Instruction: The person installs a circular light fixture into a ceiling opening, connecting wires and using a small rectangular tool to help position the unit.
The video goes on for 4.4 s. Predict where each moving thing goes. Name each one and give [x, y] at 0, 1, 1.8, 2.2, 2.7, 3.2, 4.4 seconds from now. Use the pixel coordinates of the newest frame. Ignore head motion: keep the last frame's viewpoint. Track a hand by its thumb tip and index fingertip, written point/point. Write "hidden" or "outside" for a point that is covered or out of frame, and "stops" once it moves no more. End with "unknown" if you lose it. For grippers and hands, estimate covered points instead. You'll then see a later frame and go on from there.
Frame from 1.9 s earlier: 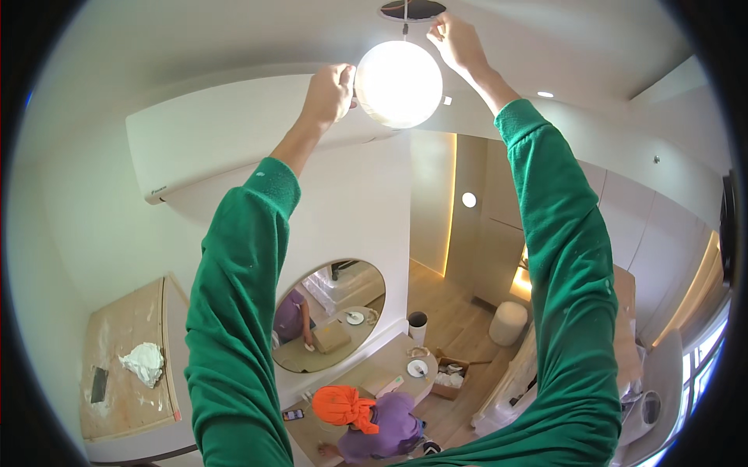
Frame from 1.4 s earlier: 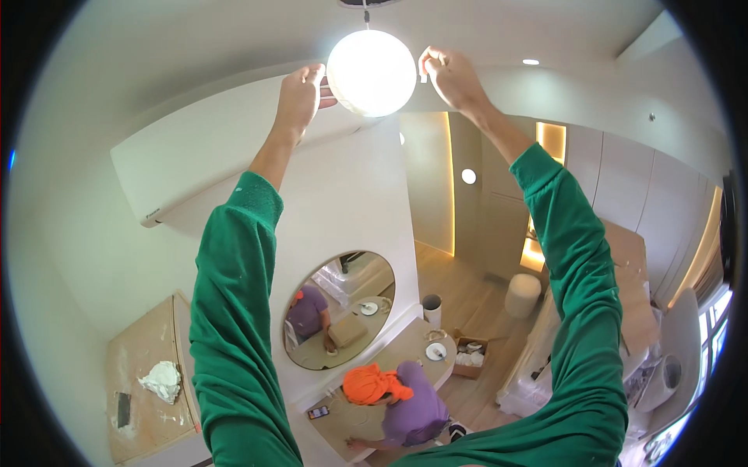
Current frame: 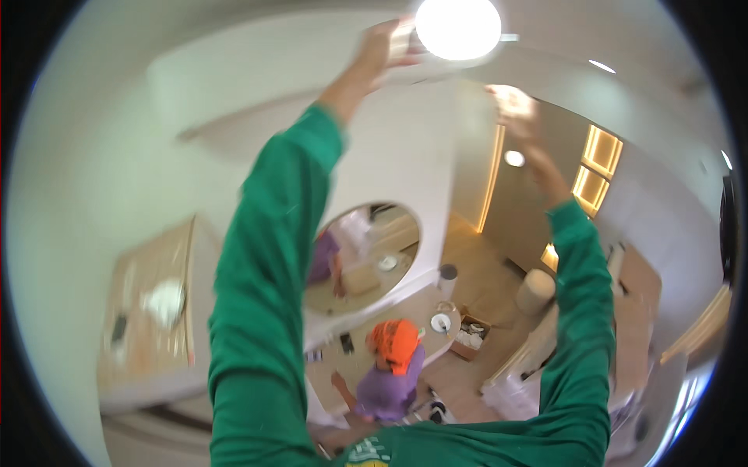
round white LED downlight: [458, 26] hidden hidden hidden hidden [457, 25] [423, 28]
rectangular metal scraper blade: [119, 328] [119, 331] [91, 293] [242, 329] [330, 330] [422, 326] [528, 53]
left hand: [402, 18]/[418, 21] [117, 329]/[105, 328] [83, 311]/[84, 311] [218, 352]/[217, 349] [298, 355]/[300, 354] [378, 333]/[378, 333] [454, 58]/[455, 57]
right hand: [497, 91]/[491, 87] [526, 362]/[528, 362] [542, 342]/[541, 341] [548, 326]/[549, 322] [589, 309]/[605, 292] [499, 317]/[501, 306] [511, 53]/[521, 36]

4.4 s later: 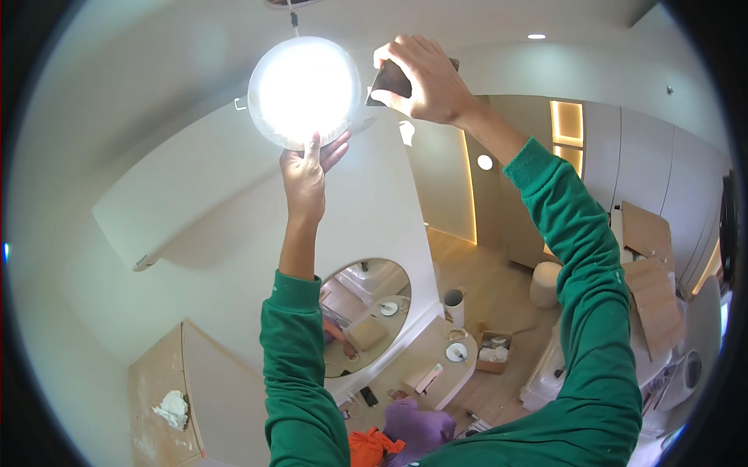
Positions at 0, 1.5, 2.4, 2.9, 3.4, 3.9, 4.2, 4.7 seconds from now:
round white LED downlight: [304, 92] [312, 86] [314, 85] [302, 92] [268, 71] [271, 69] [276, 70] [267, 79]
rectangular metal scraper blade: [400, 82] [382, 89] [384, 89] [431, 124] [398, 103] [395, 110] [395, 104] [391, 130]
left hand: [318, 131]/[324, 126] [332, 135]/[340, 131] [336, 131]/[346, 127] [328, 136]/[342, 132] [315, 136]/[321, 115] [325, 125]/[330, 115] [340, 121]/[344, 113] [307, 135]/[304, 131]
right hand: [381, 92]/[384, 64] [363, 105]/[364, 71] [367, 105]/[369, 72] [365, 124]/[370, 116] [333, 108]/[340, 104] [325, 117]/[338, 108] [327, 99]/[336, 94] [329, 127]/[336, 121]

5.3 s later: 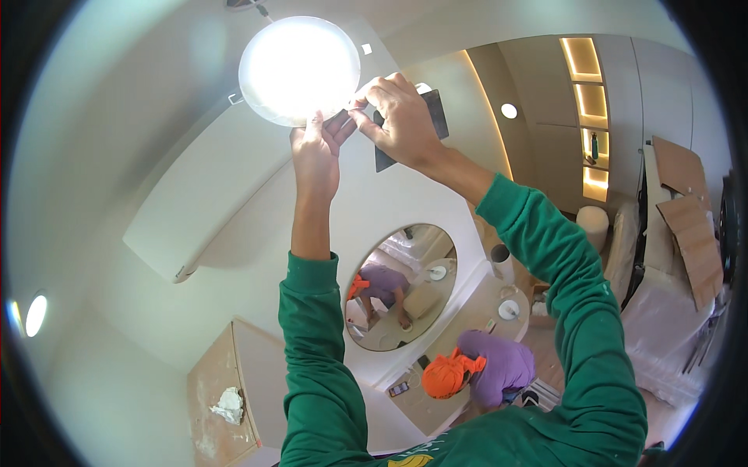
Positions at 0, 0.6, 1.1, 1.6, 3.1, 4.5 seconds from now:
round white LED downlight: [299, 71] [300, 71] [303, 69] [304, 72] [342, 43] [355, 30]
rectangular metal scraper blade: [418, 126] [400, 163] [445, 162] [398, 154] [427, 124] [430, 130]
strip of masking tape: [349, 105] [338, 125] [348, 133] [334, 131] [299, 96] [278, 34]
left hand: [316, 107]/[324, 94] [321, 107]/[331, 94] [322, 109]/[339, 97] [322, 111]/[332, 105] [270, 112]/[227, 93] [270, 10]/[260, 30]
right hand: [357, 115]/[361, 106] [350, 143]/[354, 134] [376, 191]/[365, 159] [351, 104]/[350, 111] [385, 73]/[388, 81] [387, 65]/[392, 82]

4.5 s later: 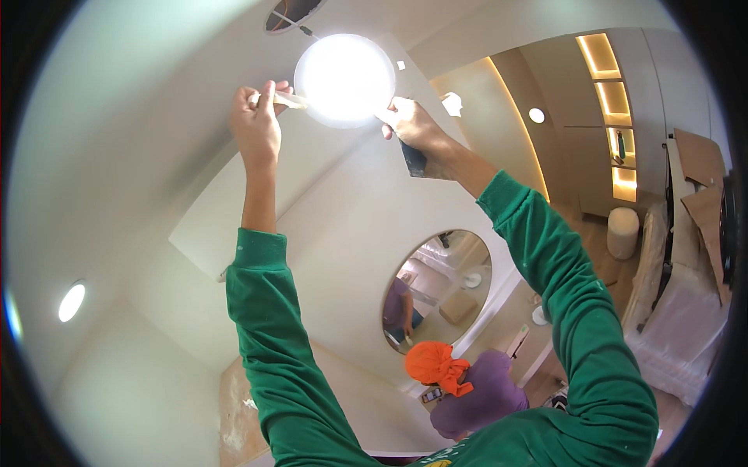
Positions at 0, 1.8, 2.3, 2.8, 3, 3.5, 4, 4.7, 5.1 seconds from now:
round white LED downlight: [345, 81] hidden hidden hidden [335, 121] [299, 129] [318, 115] [315, 120] [316, 122]
rectangular metal scraper blade: [416, 160] hidden hidden hidden [425, 173] [411, 130] [466, 154] [539, 416] [548, 428]
strip of masking tape: [280, 99] [421, 417] hidden hidden hidden hidden hidden hidden hidden
left hand: [271, 80]/[266, 98] [416, 415]/[425, 412] [481, 434]/[477, 432] [435, 369]/[436, 357] [361, 293]/[348, 270] [288, 139]/[294, 132] [292, 149]/[299, 143] stops

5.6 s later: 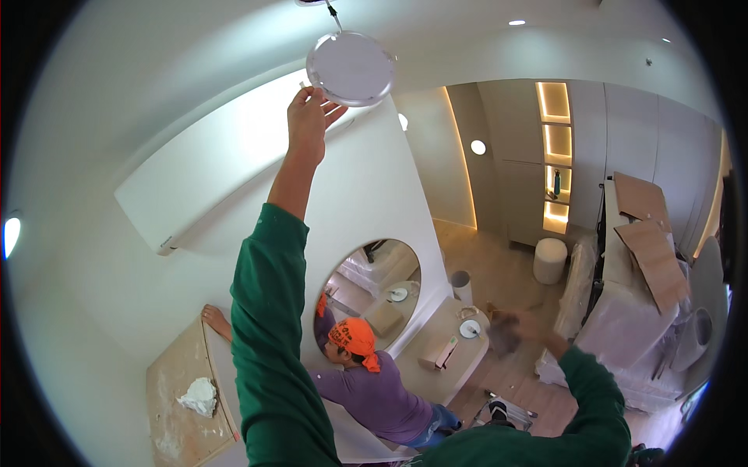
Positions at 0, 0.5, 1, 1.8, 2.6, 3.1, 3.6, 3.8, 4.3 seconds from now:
round white LED downlight: [351, 69] [351, 67] [359, 65] [362, 62] [369, 60] [373, 60] [379, 57] stops
rectangular metal scraper blade: [504, 334] [444, 117] [436, 93] [435, 97] [471, 95] [474, 89] [477, 94] [478, 98] [464, 114]
left hand: [319, 88]/[326, 88] [319, 80]/[327, 86] [322, 83]/[331, 84] [325, 75]/[325, 76] [332, 78]/[333, 79] [335, 76]/[335, 77] [338, 76]/[340, 77] [339, 75]/[342, 75] [341, 76]/[346, 76]
right hand: [508, 332]/[503, 322] [431, 92]/[434, 82] [409, 78]/[415, 64] [406, 82]/[413, 67] [418, 88]/[416, 82] [416, 91]/[419, 86] [423, 91]/[425, 86] [426, 91]/[428, 88] [423, 100]/[428, 99]

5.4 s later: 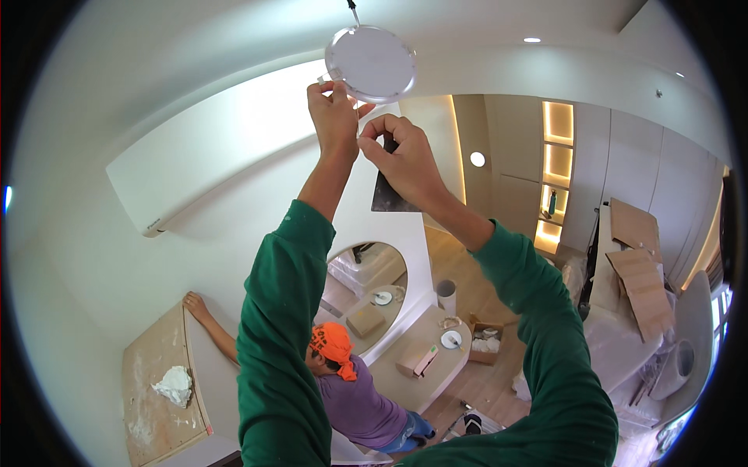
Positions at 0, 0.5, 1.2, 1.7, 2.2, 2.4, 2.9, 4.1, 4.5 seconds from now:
round white LED downlight: [370, 64] [376, 54] [367, 62] [365, 61] [365, 66] [367, 62] [372, 61] [380, 57] [384, 55]
rectangular metal scraper blade: [394, 187] [430, 145] [466, 163] [461, 174] [469, 157] [473, 148] [428, 141] [432, 147] [442, 143]
thin strip of masking tape: [359, 131] [365, 71] [436, 135] hidden hidden hidden hidden hidden hidden
left hand: [340, 82]/[337, 85] [346, 78]/[342, 75] [334, 76]/[328, 74] [325, 79]/[318, 78] [326, 81]/[323, 83] [327, 83]/[326, 84] [340, 93]/[342, 95] [325, 94]/[321, 99] [330, 98]/[326, 95]
right hand: [364, 141]/[369, 140] [385, 73]/[381, 81] [425, 118]/[434, 119] [432, 128]/[441, 130] [435, 109]/[444, 116] [428, 93]/[436, 109] [383, 99]/[378, 118] [391, 93]/[384, 114] [399, 90]/[393, 111]

